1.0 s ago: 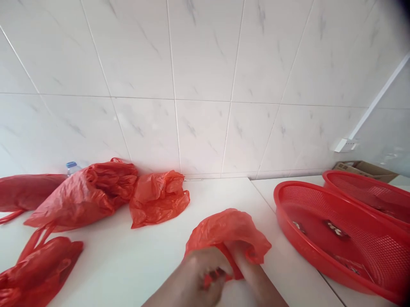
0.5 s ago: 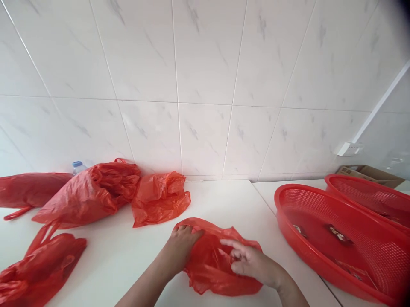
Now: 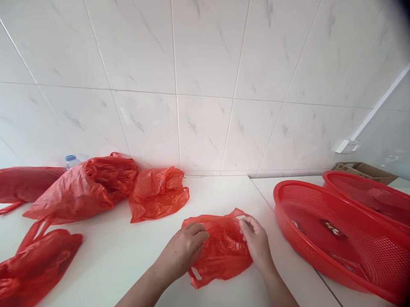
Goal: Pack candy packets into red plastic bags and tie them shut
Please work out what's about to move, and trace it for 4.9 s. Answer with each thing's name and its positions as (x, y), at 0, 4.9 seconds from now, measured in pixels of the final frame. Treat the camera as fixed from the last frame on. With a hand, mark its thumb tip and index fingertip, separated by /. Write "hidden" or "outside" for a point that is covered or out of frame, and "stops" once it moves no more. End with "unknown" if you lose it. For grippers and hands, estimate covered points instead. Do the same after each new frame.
dark red and white candy packets: (333, 229) (312, 211)
right hand: (240, 221)/(238, 225) (315, 219)/(302, 213)

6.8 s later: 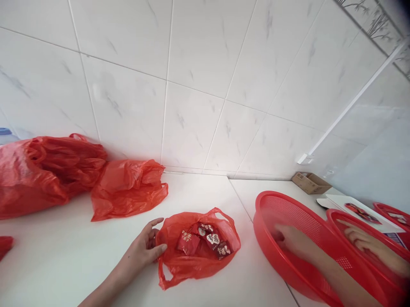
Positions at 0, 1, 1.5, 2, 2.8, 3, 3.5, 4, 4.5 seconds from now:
red plastic bag: (197, 247) (200, 243) (201, 233) (190, 258) (196, 249) (196, 245) (197, 242) (192, 246) (190, 249)
left hand: (166, 241)/(165, 219) (158, 225)/(143, 205) (163, 193)/(154, 172) (198, 216)/(202, 196) (183, 213)/(184, 218) (185, 217)/(185, 223) (172, 236)/(174, 244) (189, 273)/(183, 211) (193, 272)/(186, 223)
right hand: (278, 232)/(290, 236) (245, 199)/(244, 209) (264, 185)/(259, 188) (193, 235)/(189, 209) (204, 217)/(192, 223) (205, 213)/(198, 204) (218, 204)/(214, 204) (197, 261)/(198, 222) (195, 247)/(194, 227)

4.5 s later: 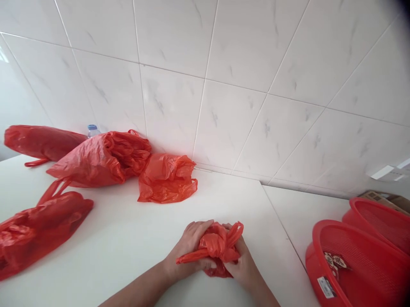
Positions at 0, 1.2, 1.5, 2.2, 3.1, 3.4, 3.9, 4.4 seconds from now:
red plastic bag: (217, 249) (201, 261) (110, 233) (57, 227) stops
red plastic bag: hidden hidden hidden hidden hidden hidden (211, 185) (210, 200)
flat spare red plastic bags: (167, 178) (167, 178) (167, 178) (167, 178) (176, 207) (177, 201) (171, 183) (169, 182)
left hand: (219, 274)/(215, 222) (200, 257)/(206, 243) (100, 226)/(113, 209) (128, 217)/(130, 196) (186, 227)/(189, 215) (189, 218)/(187, 190) (183, 193)/(183, 181) (183, 191)/(183, 182)
right hand: (222, 249)/(221, 228) (230, 240)/(217, 248) (224, 242)/(218, 246) (220, 237)/(217, 239) (207, 220)/(212, 202) (210, 222)/(211, 209) (230, 217)/(232, 210) (225, 220)/(221, 223)

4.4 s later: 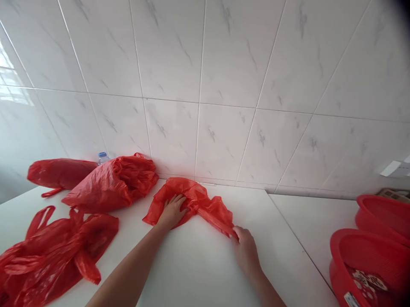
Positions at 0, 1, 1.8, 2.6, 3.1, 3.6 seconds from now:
red plastic bag: (216, 215) (247, 244) (240, 245) (241, 238) (241, 247) (236, 262)
left hand: (188, 209)/(188, 199) (212, 243)/(221, 237) (210, 244)/(210, 247) (218, 247)/(216, 248) (199, 227)/(195, 230) (222, 261)/(227, 261)
right hand: (233, 235)/(230, 240) (274, 263)/(274, 261) (244, 273)/(251, 284) (244, 268)/(238, 254) (261, 262)/(273, 252) (258, 273)/(263, 252)

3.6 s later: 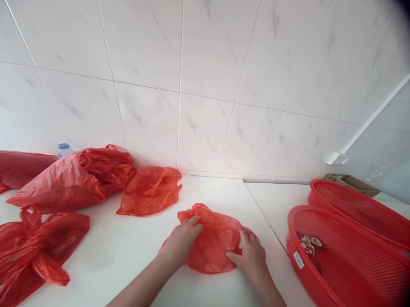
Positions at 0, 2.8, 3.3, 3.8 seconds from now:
red plastic bag: (213, 242) hidden (200, 223) (214, 220)

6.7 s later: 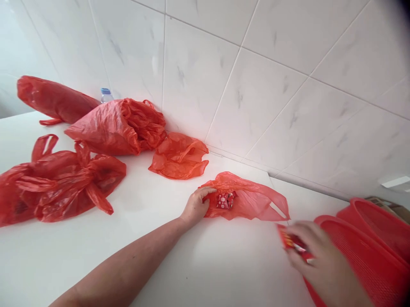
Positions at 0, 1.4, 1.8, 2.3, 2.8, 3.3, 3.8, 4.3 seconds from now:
red plastic bag: (243, 199) (242, 198) (238, 200) (261, 172) (257, 206) (234, 230) (225, 226) (222, 231)
red and yellow candy packets: (292, 241) (237, 205) (237, 205) hidden hidden hidden hidden hidden
left hand: (205, 201)/(217, 191) (209, 200)/(218, 189) (210, 212)/(203, 184) (221, 144)/(218, 135) (240, 152)/(236, 152) (244, 196)/(250, 185) (220, 187)/(219, 194) (228, 201)/(223, 205)

